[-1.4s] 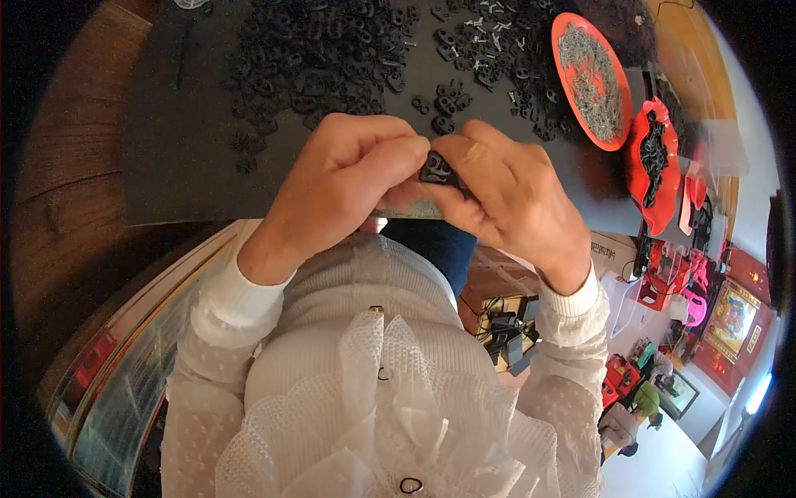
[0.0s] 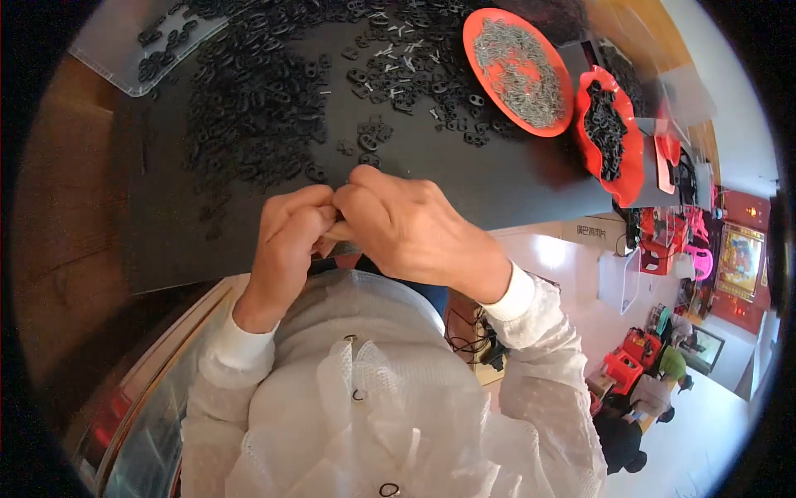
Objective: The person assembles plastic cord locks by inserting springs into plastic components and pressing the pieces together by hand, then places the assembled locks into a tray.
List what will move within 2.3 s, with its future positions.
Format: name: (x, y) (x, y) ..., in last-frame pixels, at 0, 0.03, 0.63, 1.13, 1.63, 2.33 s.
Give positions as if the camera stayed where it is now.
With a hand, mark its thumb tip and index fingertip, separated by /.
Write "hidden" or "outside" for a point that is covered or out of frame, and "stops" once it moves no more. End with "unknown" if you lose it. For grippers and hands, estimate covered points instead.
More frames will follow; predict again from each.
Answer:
black plastic cord lock: hidden hidden (376, 216) (453, 185) hidden hidden
left hand: (326, 210)/(333, 235) (325, 209)/(332, 234) (358, 231)/(354, 231) (385, 241)/(357, 232) (370, 222)/(350, 232) (366, 228)/(349, 234)
right hand: (349, 229)/(355, 206) (347, 228)/(354, 206) (379, 199)/(386, 218) (464, 175)/(465, 178) (621, 124)/(617, 121) (368, 9)/outside

